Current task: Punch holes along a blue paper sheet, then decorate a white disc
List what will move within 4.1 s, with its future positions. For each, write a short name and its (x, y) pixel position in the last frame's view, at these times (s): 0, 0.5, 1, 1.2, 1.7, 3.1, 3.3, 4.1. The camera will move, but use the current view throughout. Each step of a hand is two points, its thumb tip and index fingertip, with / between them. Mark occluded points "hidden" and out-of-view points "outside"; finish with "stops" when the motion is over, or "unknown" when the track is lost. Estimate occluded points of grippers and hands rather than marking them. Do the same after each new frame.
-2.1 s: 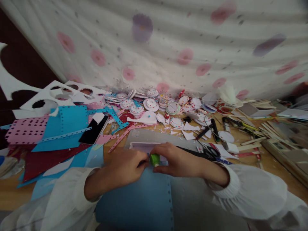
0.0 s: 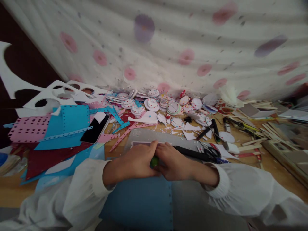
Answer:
light blue paper sheet: (139, 202) (140, 200) (140, 194) (142, 196) (142, 196) (138, 196) (140, 201) (131, 183)
small green hole punch: (155, 162) (156, 162) (163, 156) (158, 158) (155, 158) (160, 147) (164, 149) (152, 132)
shallow pale pink box: (141, 144) (141, 144) (141, 144) (141, 144) (141, 144) (153, 155) (153, 157) (142, 135)
left hand: (159, 176)/(163, 147) (161, 176)/(163, 152) (146, 161)/(145, 164) (148, 160)/(148, 163) (147, 161)/(148, 163) (142, 169)/(141, 173) (140, 177)/(143, 181) (131, 149)/(132, 151)
right hand: (158, 168)/(148, 157) (158, 169)/(150, 160) (161, 167)/(160, 157) (158, 170)/(157, 159) (156, 168)/(154, 160) (158, 151)/(158, 151) (160, 151)/(160, 154) (148, 134)/(151, 134)

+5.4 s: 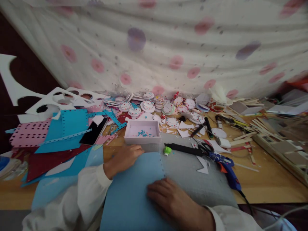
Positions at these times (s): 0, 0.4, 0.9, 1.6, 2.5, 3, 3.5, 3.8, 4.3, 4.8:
light blue paper sheet: (132, 191) (141, 195) (141, 189) (140, 200) (139, 195) (133, 202) (120, 188) (99, 176) (97, 181) (100, 178)
black utility knife: (185, 150) (185, 150) (185, 150) (185, 150) (185, 150) (185, 150) (185, 150) (185, 150) (187, 147) (171, 200)
light blue punched paper strip: hidden hidden (143, 155) hidden hidden (140, 156) (137, 156) (140, 164) (138, 167) (140, 164)
left hand: (140, 152)/(143, 155) (143, 156)/(145, 155) (128, 164)/(138, 158) (140, 169)/(144, 154) (125, 178)/(128, 158) (130, 175)/(130, 154) (116, 196)/(125, 163) (136, 175)/(140, 160) (142, 174)/(137, 154) (146, 171)/(138, 150)
right hand: (154, 201)/(146, 194) (151, 162)/(149, 158) (157, 160)/(151, 156) (145, 166)/(143, 154) (153, 170)/(152, 154) (161, 170)/(153, 165) (154, 182)/(146, 174) (183, 160)/(179, 150) (191, 154)/(190, 148) (182, 212)/(173, 199)

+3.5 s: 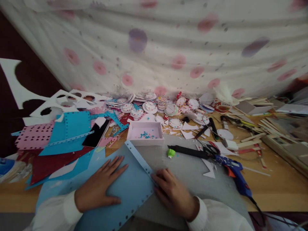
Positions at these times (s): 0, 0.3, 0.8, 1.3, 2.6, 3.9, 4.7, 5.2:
light blue paper sheet: (123, 192) (102, 180) (100, 185) (103, 182) (106, 179) (103, 181) (108, 180) (107, 179)
black utility knife: (189, 151) (189, 151) (193, 150) (176, 209) (175, 197) (196, 198) (180, 166) (187, 181)
light blue punched paper strip: (140, 159) (144, 168) (141, 170) (143, 167) (144, 171) (144, 172) (141, 165) (140, 163)
left hand: (119, 200)/(127, 166) (139, 179)/(143, 164) (145, 178)/(140, 156) (149, 175)/(141, 152) (152, 182)/(142, 156) (148, 183)/(147, 160) (154, 185)/(155, 184) (151, 183)/(155, 182)
right hand: (158, 187)/(150, 178) (188, 164)/(184, 153) (197, 158)/(195, 151) (189, 220)/(178, 206) (186, 208)/(177, 193) (205, 207)/(195, 198) (183, 170)/(173, 167) (192, 194)/(186, 183)

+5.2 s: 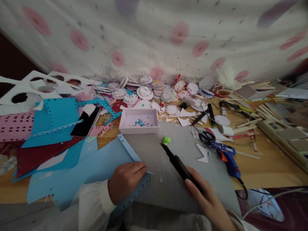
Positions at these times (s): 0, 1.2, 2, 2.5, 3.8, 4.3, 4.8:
light blue paper sheet: (96, 171) (95, 169) (95, 167) (92, 168) (111, 159) (113, 166) (116, 177)
small green hole punch: (166, 141) (166, 141) (166, 141) (166, 141) (166, 141) (166, 141) (164, 131)
black utility knife: (180, 168) (168, 182) (145, 154) (126, 136) (179, 145) (181, 135) (188, 145)
light blue punched paper strip: (132, 153) (136, 160) (137, 164) hidden hidden (113, 94) (113, 94)
left hand: (144, 172)/(148, 170) (144, 168)/(131, 144) (144, 170)/(130, 143) (143, 169)/(128, 143) unknown
right hand: (185, 181)/(179, 170) (179, 193)/(170, 178) (157, 166)/(149, 154) (138, 148)/(134, 138) (175, 153)/(178, 139) (181, 150)/(169, 143) (161, 140)/(157, 135)

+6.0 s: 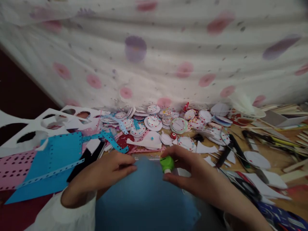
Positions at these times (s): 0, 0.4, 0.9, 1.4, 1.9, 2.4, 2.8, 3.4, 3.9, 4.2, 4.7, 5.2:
light blue paper sheet: (144, 199) (140, 205) (140, 215) (138, 224) outside (138, 227) (135, 221) (140, 225) (138, 222) (136, 223) (136, 227) (138, 219)
small green hole punch: (167, 164) (159, 168) (155, 171) (150, 176) (148, 178) (150, 172) (150, 172) (149, 173) (150, 173) (150, 174) (147, 176) (149, 169)
shallow pale pink box: (152, 158) (152, 158) (152, 158) (152, 158) (152, 158) (152, 158) (152, 158) (152, 158) (152, 158) (152, 158) (153, 163) (154, 167)
left hand: (137, 169)/(127, 178) (140, 175)/(135, 185) (140, 178)/(137, 187) (136, 179)/(135, 190) (147, 215)/(146, 167) (154, 193)/(153, 166) (136, 173)/(128, 181) (149, 191)/(156, 159) (142, 178)/(155, 154) (136, 176)/(153, 158) (146, 195)/(155, 155) (145, 183)/(156, 155)
right hand: (163, 176)/(161, 160) (158, 180)/(153, 164) (155, 183)/(151, 168) (147, 190)/(144, 174) (149, 187)/(144, 180) (152, 179)/(147, 174) (150, 180)/(149, 175) (149, 180)/(143, 169) (150, 180)/(148, 173) (148, 183)/(145, 175) (150, 184)/(141, 170) (149, 176)/(142, 167)

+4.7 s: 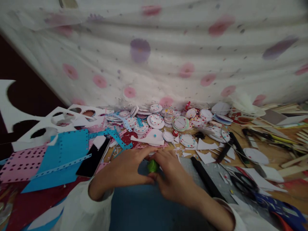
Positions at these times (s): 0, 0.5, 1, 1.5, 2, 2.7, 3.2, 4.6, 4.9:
light blue paper sheet: (144, 207) (146, 202) (148, 202) outside outside outside outside outside outside
small green hole punch: (153, 166) (153, 161) (163, 154) (165, 159) (171, 225) (184, 225) (166, 220) (167, 178) (168, 181)
shallow pale pink box: (153, 159) (157, 163) (161, 166) (158, 176) (157, 186) stops
left hand: (152, 182)/(159, 148) (151, 173)/(160, 148) (143, 172)/(142, 176) unknown
right hand: (155, 173)/(147, 161) (154, 167)/(147, 159) (158, 156)/(162, 161) (160, 165)/(166, 164) outside/(168, 225) outside/(184, 229) outside/(159, 212) (176, 199)/(170, 180) (175, 199)/(171, 181)

